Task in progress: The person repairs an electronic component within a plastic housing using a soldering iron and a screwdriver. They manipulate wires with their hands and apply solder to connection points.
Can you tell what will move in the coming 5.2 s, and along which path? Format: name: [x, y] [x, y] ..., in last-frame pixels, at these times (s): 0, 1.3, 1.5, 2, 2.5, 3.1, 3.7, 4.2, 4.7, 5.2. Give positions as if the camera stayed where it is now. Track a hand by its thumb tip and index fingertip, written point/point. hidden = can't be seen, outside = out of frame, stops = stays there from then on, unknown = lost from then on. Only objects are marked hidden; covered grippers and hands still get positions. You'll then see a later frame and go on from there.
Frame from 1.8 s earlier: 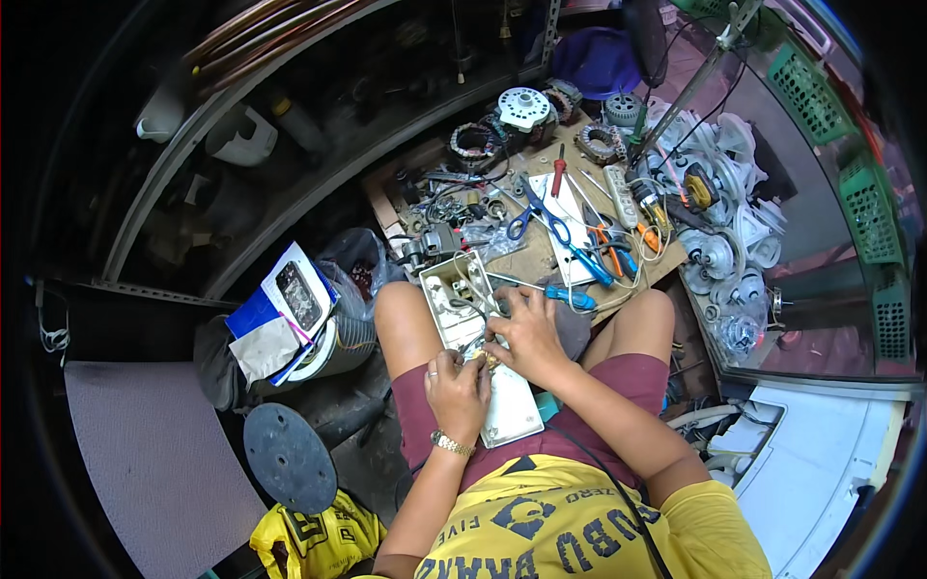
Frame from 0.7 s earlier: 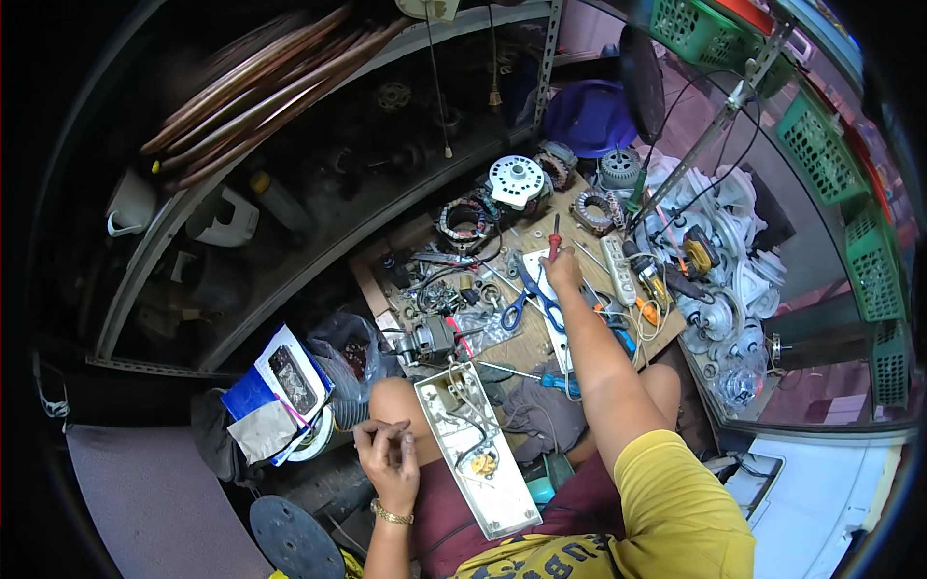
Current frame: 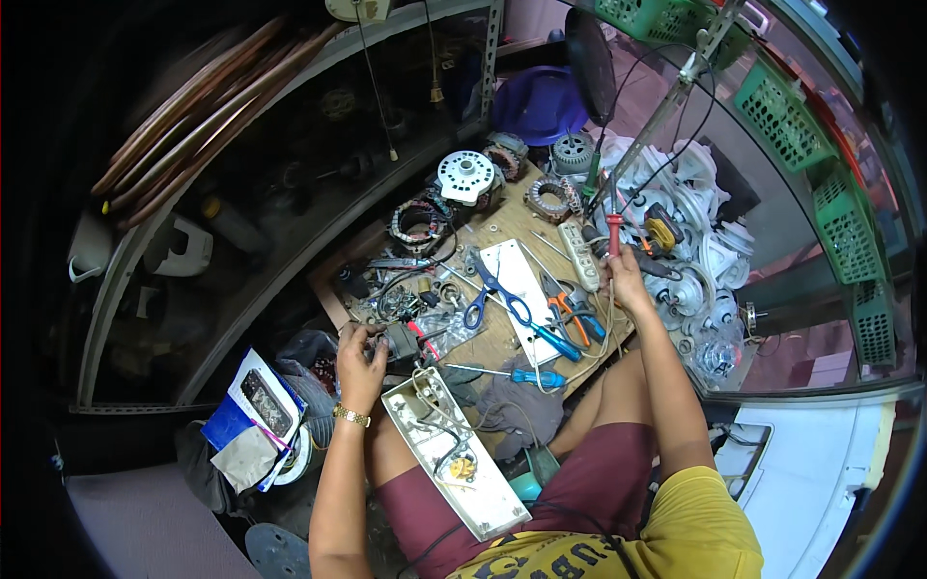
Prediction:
red-handled soldering iron: [614, 223] [530, 261] [528, 240] [510, 228] [511, 248] [459, 251] [502, 290] [498, 295] [526, 281] [493, 294]
blue solder spool: hidden hidden hidden hidden hidden [350, 282] [450, 321] [456, 314] [461, 313] [450, 338]
left hand: [382, 344]/[379, 333] [399, 466]/[394, 471] [397, 477]/[391, 481] [390, 477]/[384, 475] [274, 286]/[266, 278] [333, 278]/[358, 273] [443, 313]/[456, 299] [446, 307]/[463, 303] [464, 309]/[458, 297] [433, 340]/[450, 325]
right hand: [605, 253]/[602, 253] [539, 289]/[545, 277] [528, 267]/[537, 260] [520, 248]/[530, 239] [524, 285]/[530, 270] [460, 290]/[456, 285] [478, 316]/[476, 308] [470, 333]/[480, 311] [504, 306]/[505, 308] [485, 316]/[486, 319]

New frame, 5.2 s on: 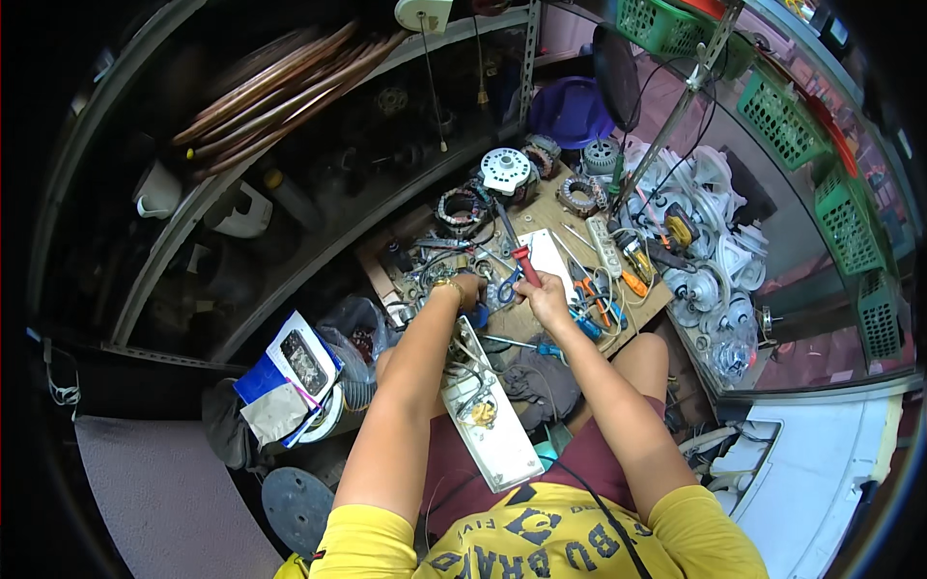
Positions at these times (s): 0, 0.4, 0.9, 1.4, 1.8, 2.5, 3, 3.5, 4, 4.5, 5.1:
red-handled soldering iron: [521, 256] [488, 236] [492, 315] [551, 384] [536, 387] [528, 388] stops
left hand: [465, 311]/[481, 300] [459, 289]/[462, 285] [458, 375]/[451, 374] [464, 416]/[462, 415] stops
right hand: [513, 284]/[514, 287] [481, 279]/[486, 280] [510, 340]/[516, 321] [577, 385]/[569, 374] [561, 390]/[553, 378] [554, 389]/[545, 379] stops

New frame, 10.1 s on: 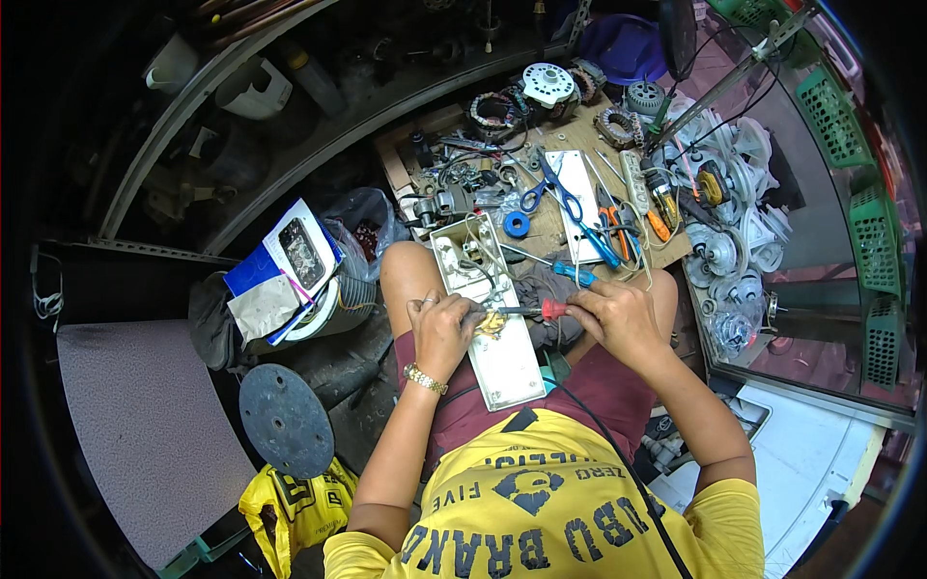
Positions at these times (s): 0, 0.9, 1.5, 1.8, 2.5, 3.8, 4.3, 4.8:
red-handled soldering iron: hidden [552, 309] [553, 310] [555, 310] [638, 229] [610, 109] [619, 127] [612, 108]

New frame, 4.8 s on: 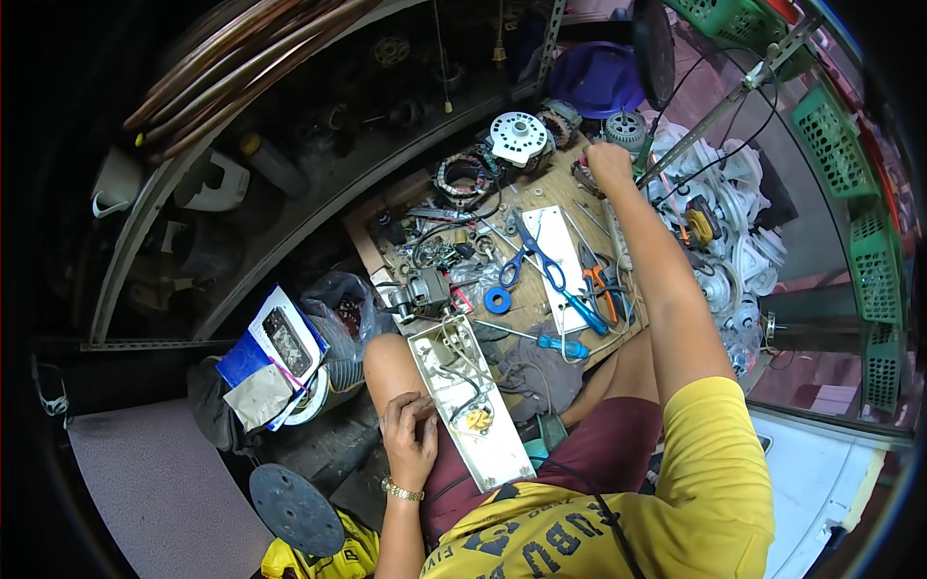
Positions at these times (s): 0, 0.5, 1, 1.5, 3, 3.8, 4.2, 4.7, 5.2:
red-handled soldering iron: [585, 164] [587, 177] [578, 183] [563, 201] [558, 195] [558, 195] [558, 195] [554, 183] [612, 242]
left hand: [432, 421]/[426, 403] [425, 418]/[419, 401] [423, 420]/[415, 402] [423, 421]/[414, 403] [441, 420]/[444, 415] [476, 426]/[470, 418] [487, 420]/[480, 417] [466, 435]/[459, 425] [444, 355]/[438, 339]
right hand: [593, 159]/[588, 159] [602, 188]/[597, 166] [584, 192]/[593, 174] [553, 225]/[567, 210] [549, 362]/[548, 352] [496, 413]/[498, 405] [564, 204]/[564, 193] [552, 202]/[549, 196] [610, 260]/[617, 248]

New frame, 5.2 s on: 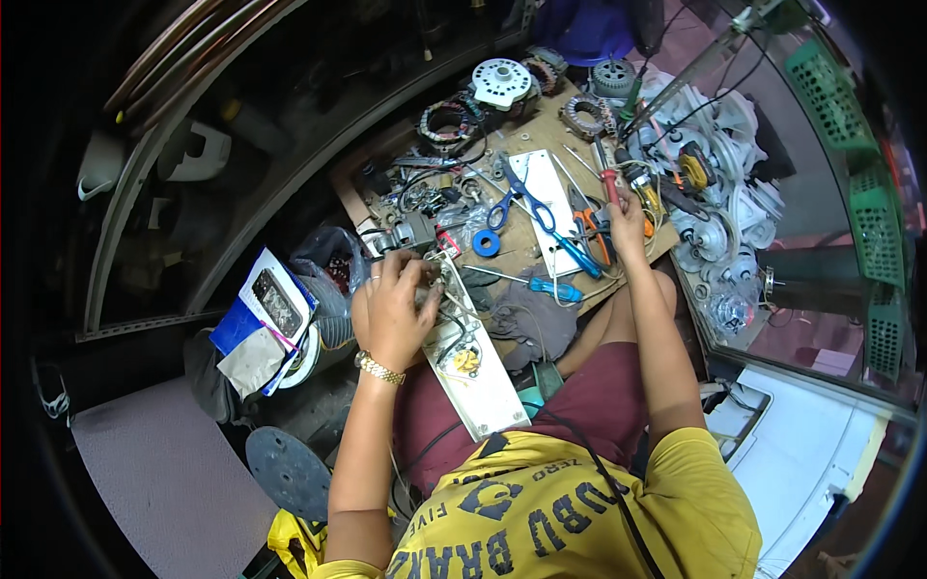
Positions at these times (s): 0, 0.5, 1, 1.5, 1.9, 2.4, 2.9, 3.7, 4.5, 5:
red-handled soldering iron: [608, 177] [582, 221] [590, 257] [577, 374] [580, 368] [759, 200] [803, 323] [567, 441] [472, 437] [471, 433]
dark green-handled pliers: hidden hidden hidden [456, 362] [389, 353] [400, 356] [376, 358] [469, 322] [443, 351] [447, 348]
left hand: [433, 294]/[427, 277] [421, 364]/[416, 350] [512, 388]/[497, 351] [490, 406]/[474, 341] [420, 404]/[415, 333] [413, 390]/[400, 349] [399, 394]/[392, 365] [474, 358]/[464, 337] [457, 380]/[434, 371] [450, 374]/[438, 365]
right hand: [608, 200]/[616, 189] [588, 239]/[592, 222] [569, 283]/[584, 266] [574, 326]/[563, 316] [627, 342]/[631, 315] [734, 214]/[713, 167] [804, 231]/[806, 237] [618, 404]/[636, 383] [513, 428]/[513, 425] [511, 428]/[508, 427]

